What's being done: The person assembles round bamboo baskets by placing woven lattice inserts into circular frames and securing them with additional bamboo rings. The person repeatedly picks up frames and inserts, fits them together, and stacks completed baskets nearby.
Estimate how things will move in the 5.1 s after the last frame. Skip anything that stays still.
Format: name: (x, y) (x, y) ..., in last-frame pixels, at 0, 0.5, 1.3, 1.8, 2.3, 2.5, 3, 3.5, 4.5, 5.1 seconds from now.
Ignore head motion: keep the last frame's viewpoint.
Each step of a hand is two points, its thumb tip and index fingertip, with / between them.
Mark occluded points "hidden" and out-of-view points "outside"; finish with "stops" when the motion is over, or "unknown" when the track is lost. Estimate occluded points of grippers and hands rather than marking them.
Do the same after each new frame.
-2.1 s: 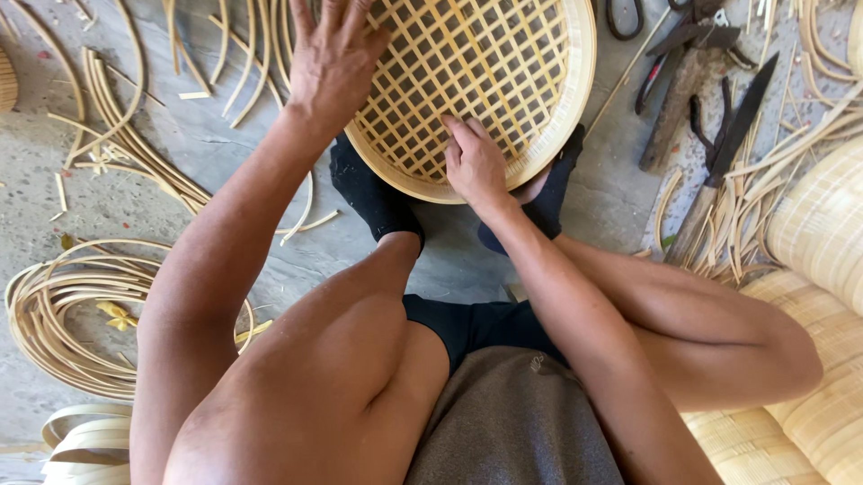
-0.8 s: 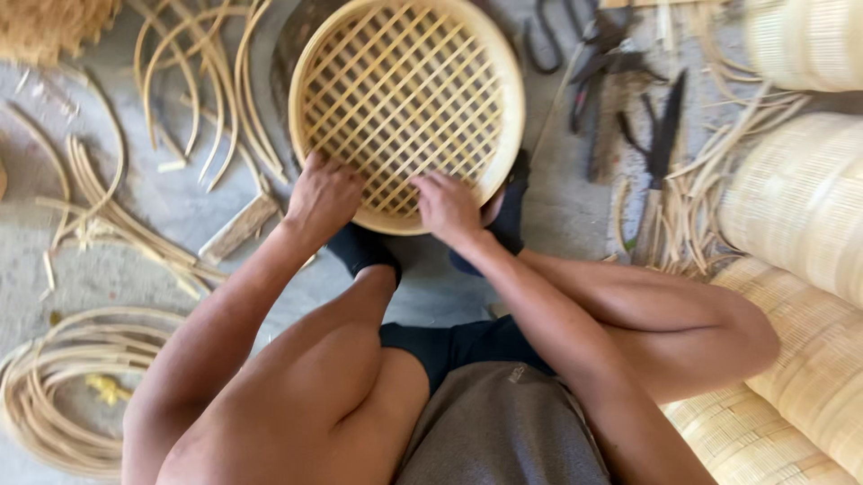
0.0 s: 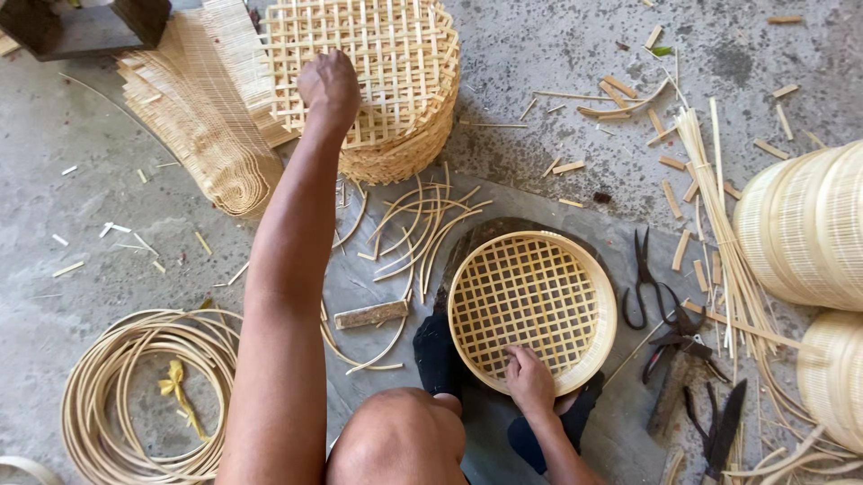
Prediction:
round bamboo basket frame: (531, 313) (530, 261) (530, 261) (530, 261) (530, 261) (530, 261) (530, 261) (533, 279) (522, 267) (522, 267)
woven bamboo lattice disc: (359, 67) (450, 108) (546, 229) (514, 273) (518, 270) (510, 265) (527, 263) (626, 287) (571, 261) (513, 272)
left hand: (336, 69)/(337, 79) (427, 163)/(416, 166) (474, 239)/(479, 234) (427, 220)/(431, 223) (433, 223)/(437, 225) (437, 222)/(439, 223) (431, 221)/(436, 216) (457, 268)/(462, 270) (398, 208)/(410, 196) (410, 216)/(419, 207)
right hand: (514, 355)/(509, 346) (537, 303)/(538, 294) (553, 242)/(576, 238) (518, 276)/(531, 257) (516, 276)/(529, 265) (513, 276)/(524, 261) (529, 287)/(542, 276) (661, 323)/(679, 314) (589, 287)/(606, 280) (518, 281)/(530, 259)

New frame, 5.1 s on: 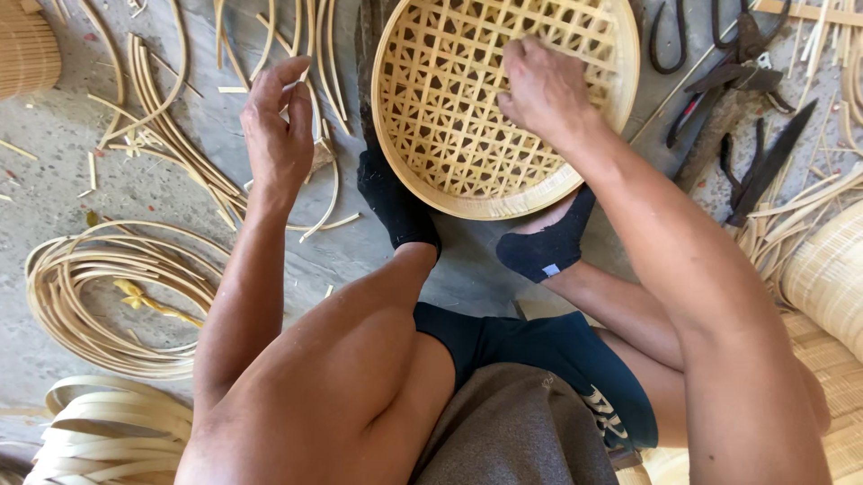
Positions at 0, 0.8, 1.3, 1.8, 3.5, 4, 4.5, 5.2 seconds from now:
round bamboo basket frame: (504, 89) (504, 89) (504, 89) (504, 89) (504, 89) (504, 89) (504, 89) (506, 56)
woven bamboo lattice disc: (499, 89) (491, 84) (493, 81) (473, 77) (499, 84) (489, 90) (488, 81) (502, 62)
large black scissors: (681, 27) (681, 27) (681, 27) (684, 4) hidden hidden hidden outside
left hand: (297, 83)/(303, 58) (314, 76)/(325, 64) (336, 81)/(339, 59) (437, 89)/(447, 72) (502, 79)/(517, 59) (503, 128)/(522, 85) (465, 142)/(473, 129) (476, 170)/(472, 166)
right hand: (511, 95)/(522, 52) (507, 91)/(518, 53) (509, 99)/(507, 80) (676, 30)/outside unknown

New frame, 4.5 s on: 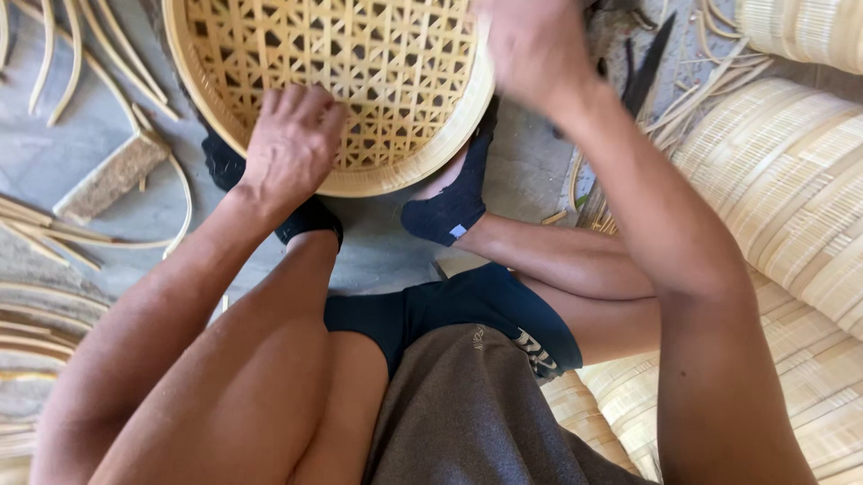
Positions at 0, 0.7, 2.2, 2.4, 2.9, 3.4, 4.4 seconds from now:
round bamboo basket frame: (330, 40) (342, 17) (392, 30) (378, 31) (369, 37) (373, 23) (403, 6)
woven bamboo lattice disc: (334, 47) (358, 19) (381, 34) (363, 34) (358, 40) (367, 21) outside
left hand: (326, 127)/(331, 109) (349, 157)/(344, 152) (272, 62)/(273, 75) (332, 141)/(331, 138) (342, 156)/(345, 156) (346, 155)/(344, 156) (100, 266)/(40, 259)

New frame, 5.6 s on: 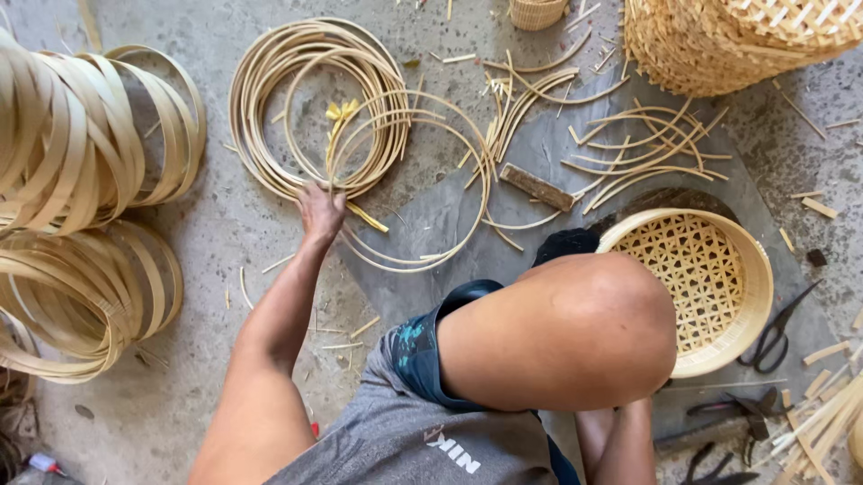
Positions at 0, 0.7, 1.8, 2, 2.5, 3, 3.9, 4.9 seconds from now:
round bamboo basket frame: (685, 291) (688, 271) (697, 295) stops
long thin curved bamboo strip: (405, 269) (441, 205) outside outside outside outside outside outside
thin bamboo strip loop: (411, 168) (586, 107) stops
pruning shears with red and black handles: (742, 407) (742, 407) (742, 407) (742, 407) (742, 407) (764, 476) (774, 444) (757, 461)
left hand: (337, 198)/(323, 190) (330, 123)/(331, 129) outside outside outside outside outside outside
right hand: (625, 332)/(625, 330) (644, 332)/(645, 327) outside outside outside outside outside outside

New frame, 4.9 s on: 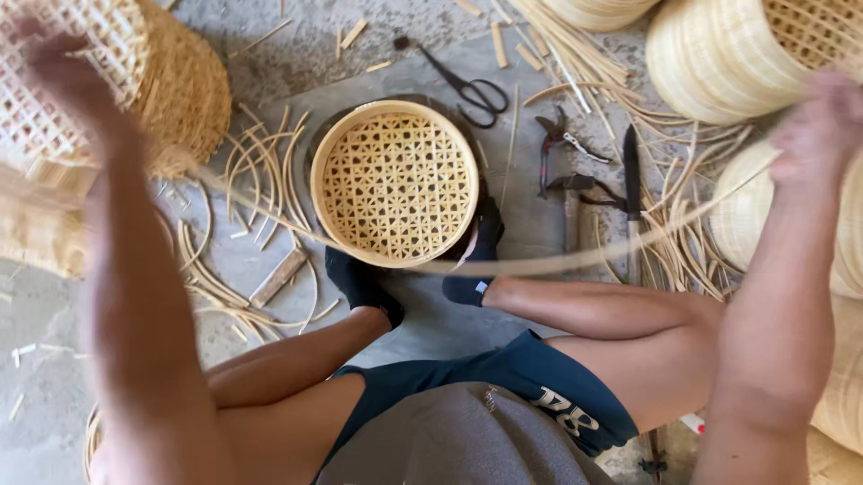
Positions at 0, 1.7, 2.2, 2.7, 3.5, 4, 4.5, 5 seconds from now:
round bamboo basket frame: (394, 183) (394, 183) (394, 183) (394, 183) (394, 183) (394, 183) (394, 183) (421, 197)
long thin curved bamboo strip: (472, 269) (422, 233) (450, 167) (452, 163) (449, 201) (466, 199) (484, 179) (484, 177)
pruning shears with red and black handles: (558, 141) (558, 141) (558, 141) (558, 141) (558, 141) (434, 152) (368, 135) (505, 106)
left hand: (137, 54)/(162, 44) (313, 129)/(315, 134) (308, 127)/(306, 118) (329, 123)/(309, 114) (327, 110)/(325, 118) (342, 120)/(335, 122) (348, 120)/(344, 125) (340, 159)/(343, 167)
right hand: (736, 78)/(736, 59) (318, 175)/(324, 158) (324, 165)/(326, 178) (310, 163)/(306, 172) (486, 134)/(518, 116) (444, 167)/(445, 169) (364, 145)/(374, 159) (464, 110)/(478, 90)

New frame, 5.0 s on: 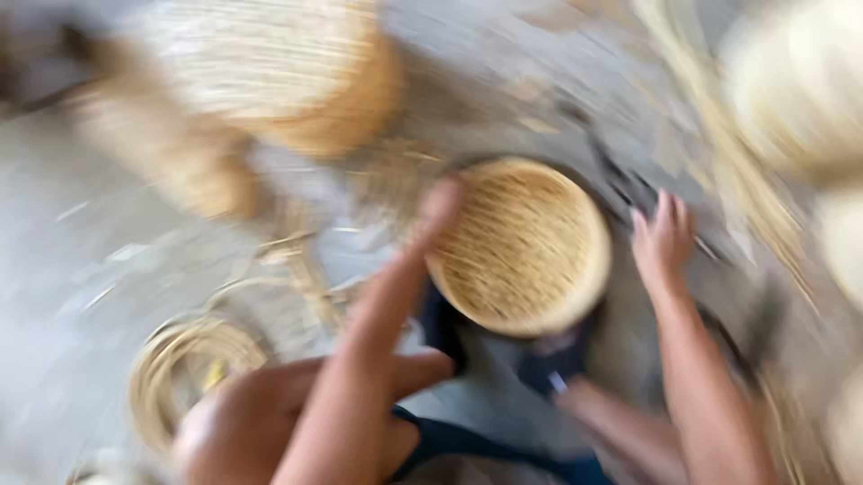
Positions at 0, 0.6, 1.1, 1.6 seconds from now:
round bamboo basket frame: (519, 247) (540, 263) (504, 247) (499, 216)
long thin curved bamboo strip: (599, 267) (517, 187) (512, 155) (500, 142)
pruning shears with red and black handles: (661, 213) (672, 215) (682, 217) (682, 217)
left hand: (464, 180)/(462, 187) (490, 200)/(493, 184) (461, 184)/(462, 177) (444, 164)/(443, 157)
right hand: (623, 205)/(649, 194) (539, 158)/(544, 157) (531, 156)/(530, 146) (521, 141)/(520, 148)

